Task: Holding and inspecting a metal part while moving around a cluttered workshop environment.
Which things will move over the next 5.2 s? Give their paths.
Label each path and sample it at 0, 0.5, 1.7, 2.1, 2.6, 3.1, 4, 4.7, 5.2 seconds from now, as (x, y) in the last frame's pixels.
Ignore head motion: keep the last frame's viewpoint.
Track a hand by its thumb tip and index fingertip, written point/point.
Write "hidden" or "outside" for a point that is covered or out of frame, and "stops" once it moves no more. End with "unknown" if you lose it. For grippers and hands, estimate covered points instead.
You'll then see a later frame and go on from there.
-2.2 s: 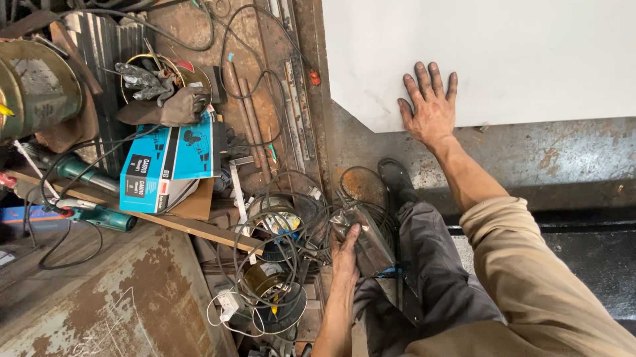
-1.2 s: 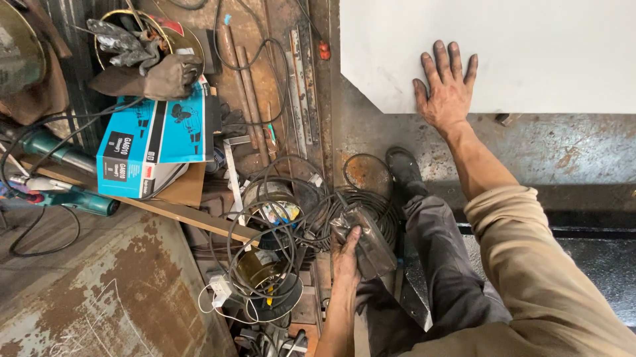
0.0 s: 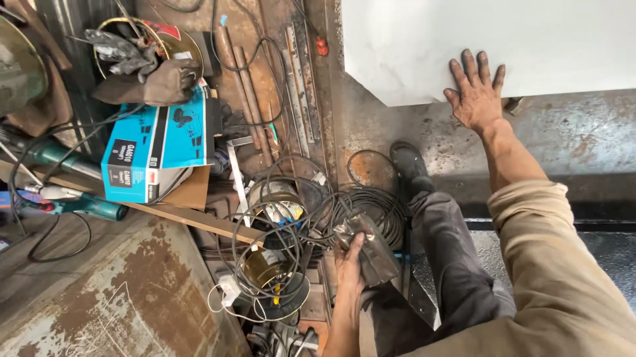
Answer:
plastic-wrapped remote control with antenna: (369, 249) (367, 289) outside outside outside outside outside outside outside
left hand: (359, 237)/(348, 228) (357, 279)/(337, 259) outside/(253, 348) outside/(272, 353) outside/(274, 356) outside outside outside unknown
right hand: (445, 93)/(453, 64) (450, 195)/(460, 166) unknown

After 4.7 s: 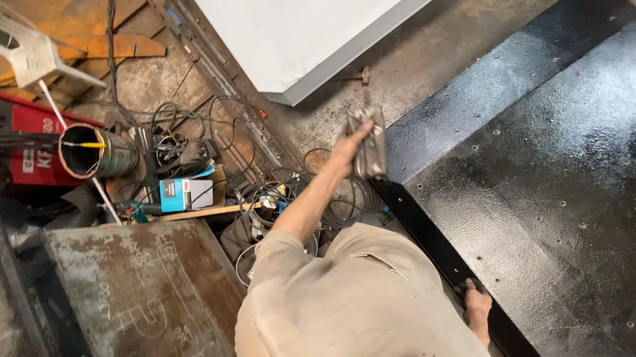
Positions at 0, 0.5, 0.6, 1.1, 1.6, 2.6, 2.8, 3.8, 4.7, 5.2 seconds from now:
plastic-wrapped remote control with antenna: (368, 143) (297, 25) (315, 53) (329, 89) (340, 113) (336, 202) (307, 192) (272, 193) (268, 108) (262, 108)
left hand: (371, 124)/(355, 123) (285, 5)/(282, 5) (306, 30)/(298, 35) (321, 72)/(322, 83) (330, 96)/(335, 104) (322, 184)/(326, 182) (292, 173)/(300, 174) (272, 174)/(277, 179) (253, 104)/(261, 102) (250, 108)/(254, 103)
right hand: (468, 280)/(467, 280) (437, 313)/(449, 330) (435, 311)/(443, 326) (451, 296)/(450, 294) (438, 304)/(441, 305) (478, 293)/(475, 291) (454, 251)/(454, 252) (354, 136)/(354, 138) (281, 78)/(282, 68) (281, 86)/(280, 75)

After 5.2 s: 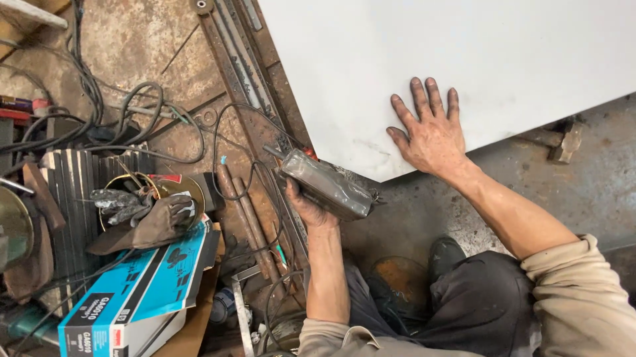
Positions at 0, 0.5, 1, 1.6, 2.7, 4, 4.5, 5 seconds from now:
plastic-wrapped remote control with antenna: (326, 185) (314, 228) (315, 226) (360, 208) (359, 200) (373, 205) (386, 201) (396, 194)
left hand: (292, 185)/(306, 162) (274, 231)/(286, 201) (278, 231)/(289, 202) (338, 202)/(345, 188) (339, 192)/(347, 182) (358, 199)/(357, 183) (382, 205)/(370, 179) (397, 188)/(396, 175)
right hand: (389, 131)/(394, 96) (387, 136)/(392, 102) (387, 131)/(390, 98) (389, 131)/(393, 97) (385, 140)/(392, 109) (418, 133)/(425, 103) unknown

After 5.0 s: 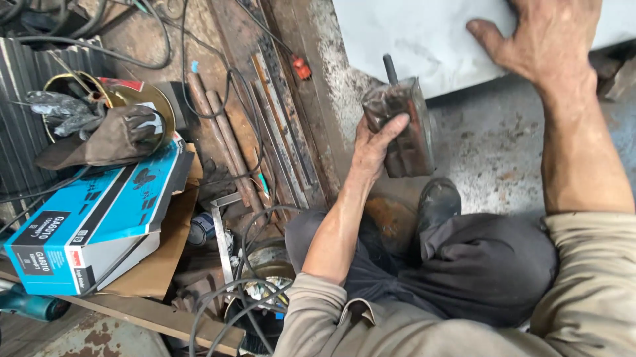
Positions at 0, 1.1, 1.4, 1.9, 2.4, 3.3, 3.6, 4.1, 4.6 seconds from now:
plastic-wrapped remote control with antenna: (399, 129) (393, 142) (372, 144) (365, 146) (382, 154) (356, 178) (358, 176) (364, 171) (367, 170)
left hand: (402, 121)/(403, 105) (397, 140)/(394, 109) (361, 137)/(358, 115) (355, 137)/(351, 117) (380, 147)/(371, 120) (346, 173)/(340, 143) (342, 160)/(335, 137) (346, 155)/(341, 133) (350, 155)/(341, 135)
right hand: (489, 37)/(512, 6) (532, 4)/outside (529, 1)/outside outside outside outside outside (498, 1)/outside (507, 3)/outside

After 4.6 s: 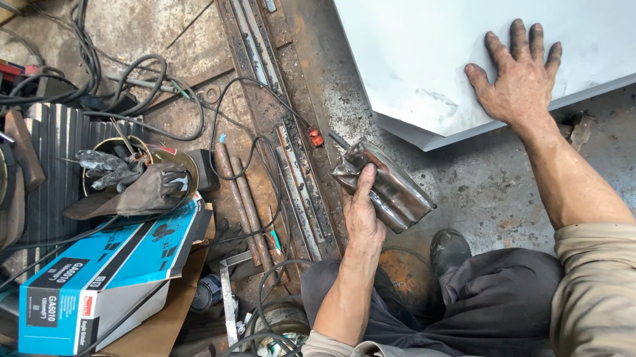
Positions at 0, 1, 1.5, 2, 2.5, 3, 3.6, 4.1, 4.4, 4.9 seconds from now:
plastic-wrapped remote control with antenna: (385, 186) (390, 188) (425, 174) (394, 160) hidden hidden hidden hidden hidden hidden
left hand: (370, 172)/(360, 161) (360, 178)/(369, 168) (394, 151)/(402, 148) (376, 102)/(371, 114) unknown
right hand: (469, 72)/(490, 36) (475, 71)/(497, 35) (459, 71)/(479, 37) (495, 87)/(502, 82) outside outside outside unknown

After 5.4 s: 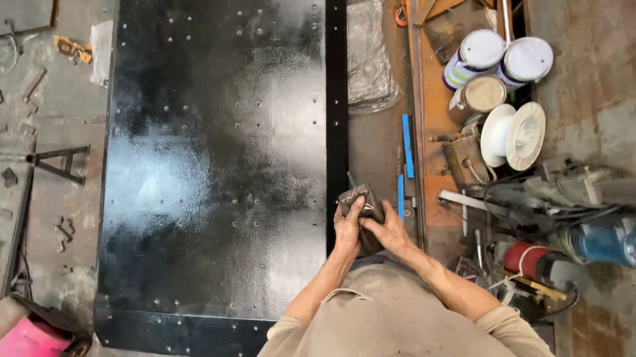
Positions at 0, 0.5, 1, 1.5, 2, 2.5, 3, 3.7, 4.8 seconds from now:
plastic-wrapped remote control with antenna: (363, 211) (358, 112) outside outside outside outside outside outside outside
left hand: (364, 197)/(361, 189) (354, 97)/(352, 95) outside outside outside outside outside outside outside
right hand: (366, 218)/(377, 195) (357, 117)/(369, 104) outside outside outside outside outside outside outside

